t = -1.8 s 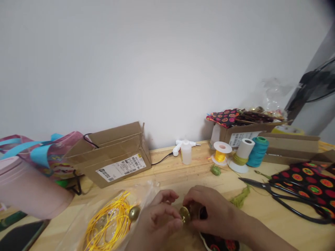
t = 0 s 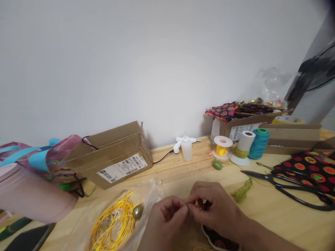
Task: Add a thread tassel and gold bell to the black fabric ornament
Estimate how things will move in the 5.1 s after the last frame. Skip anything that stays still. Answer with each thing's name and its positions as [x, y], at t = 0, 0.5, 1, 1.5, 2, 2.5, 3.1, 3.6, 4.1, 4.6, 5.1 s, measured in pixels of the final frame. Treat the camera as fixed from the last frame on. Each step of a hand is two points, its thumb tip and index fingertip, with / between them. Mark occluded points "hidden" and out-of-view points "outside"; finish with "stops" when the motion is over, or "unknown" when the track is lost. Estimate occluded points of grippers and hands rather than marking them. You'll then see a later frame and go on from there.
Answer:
left hand: [192, 207]/[188, 214] [185, 204]/[184, 210] [183, 205]/[183, 213] [183, 204]/[185, 209] [184, 206]/[185, 216] [184, 205]/[184, 207] [188, 206]/[188, 207] [188, 208]/[187, 206] [188, 213]/[186, 215] [185, 207]/[184, 208] [181, 199]/[189, 211]
right hand: [191, 206]/[188, 212] [189, 204]/[192, 211] [188, 205]/[190, 211] [189, 202]/[185, 206] [190, 207]/[185, 217] [188, 202]/[186, 211] [191, 200]/[185, 205] [191, 200]/[187, 208] [190, 208]/[183, 216] [190, 204]/[185, 209] [185, 205]/[184, 210]

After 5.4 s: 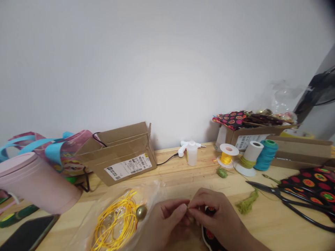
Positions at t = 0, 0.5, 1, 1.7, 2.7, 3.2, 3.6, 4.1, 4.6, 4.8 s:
small gold bell with ring: [190, 218] [189, 213] [194, 218] [194, 209] [190, 223] [191, 230] [188, 229] [188, 232] [187, 232] [186, 229]
black patterned fabric ornament with white trim: [214, 240] [214, 240] [214, 240] [217, 240] [210, 240] [210, 239] [208, 240] [208, 243] [206, 239] [206, 238]
left hand: [187, 204]/[192, 208] [187, 206]/[190, 203] [191, 214]/[194, 208] [191, 213]/[190, 205] [191, 205]/[195, 214] [191, 211]/[196, 220] [195, 209]/[196, 219] [193, 213]/[195, 218] [191, 214]/[192, 219] [190, 214]/[190, 218]
right hand: [191, 209]/[187, 213] [190, 204]/[191, 208] [191, 200]/[193, 205] [192, 199]/[194, 203] [193, 207]/[193, 213] [191, 208]/[192, 216] [195, 207]/[188, 211] [197, 211]/[189, 214] [193, 211]/[186, 214] [190, 208]/[189, 217]

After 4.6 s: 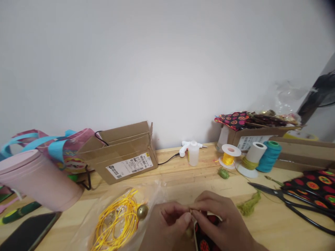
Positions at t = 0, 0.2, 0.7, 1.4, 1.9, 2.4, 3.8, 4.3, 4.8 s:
small gold bell with ring: [189, 232] [188, 229] hidden hidden hidden [193, 225] [190, 230] [189, 236] [189, 236]
left hand: [192, 214]/[193, 219] [191, 214]/[192, 218] [188, 214]/[191, 216] [187, 212]/[191, 216] [188, 212]/[193, 214] [191, 217]/[198, 216] [196, 216]/[200, 226] [190, 214]/[193, 224] [193, 218]/[198, 229]
right hand: [195, 211]/[188, 214] [191, 208]/[191, 218] [191, 207]/[188, 206] [189, 207]/[185, 204] [194, 210]/[190, 202] [197, 217]/[191, 198] [192, 221]/[191, 205] [196, 215]/[190, 216] [199, 212]/[194, 217]

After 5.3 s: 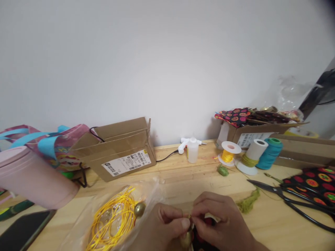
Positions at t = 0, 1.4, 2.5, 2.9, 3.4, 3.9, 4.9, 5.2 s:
small gold bell with ring: [186, 238] [185, 224] [185, 223] [185, 223] [188, 221] [194, 226] [192, 219] [192, 217]
left hand: [189, 222]/[190, 237] [188, 221]/[198, 211] [187, 217]/[193, 220] [187, 215]/[193, 214] [187, 211]/[191, 212] [192, 212]/[194, 216] [193, 210]/[194, 216] [196, 208]/[201, 220]
right hand: [197, 215]/[192, 223] [191, 219]/[188, 217] [190, 211]/[190, 217] [188, 214]/[190, 210] [196, 210]/[194, 207] [198, 208]/[193, 205] [198, 210]/[193, 215] [197, 208]/[190, 211]

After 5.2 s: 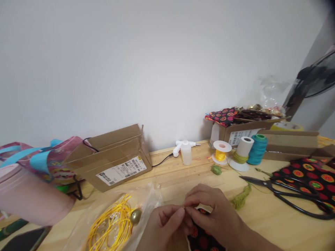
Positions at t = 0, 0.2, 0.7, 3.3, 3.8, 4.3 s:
small gold bell with ring: [185, 218] [185, 217] [184, 212] [194, 201] [193, 200] [188, 203]
left hand: [188, 209]/[194, 220] [187, 208]/[192, 222] [184, 209]/[189, 215] unknown
right hand: [190, 209]/[183, 213] [189, 211]/[182, 212] [188, 209]/[179, 211] [197, 218]/[190, 213] [197, 217]/[190, 218] [191, 202]/[186, 207]

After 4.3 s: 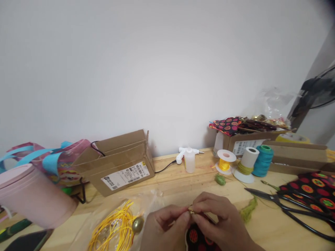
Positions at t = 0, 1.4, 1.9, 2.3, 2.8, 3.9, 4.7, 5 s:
small gold bell with ring: [193, 213] [192, 221] [191, 221] [193, 227] [192, 228] [191, 230] [192, 227] [192, 230]
left hand: [194, 213]/[194, 214] [187, 212]/[186, 216] [186, 216]/[187, 221] [187, 216]/[190, 219] [187, 218]/[188, 218] [189, 219]/[191, 219] [189, 219]/[195, 219] [188, 218]/[194, 220]
right hand: [196, 213]/[191, 218] [193, 210]/[188, 219] [193, 218]/[188, 217] [194, 215]/[187, 211] [192, 213]/[188, 216] [190, 214]/[186, 213] [190, 211]/[185, 217] [191, 211]/[189, 213]

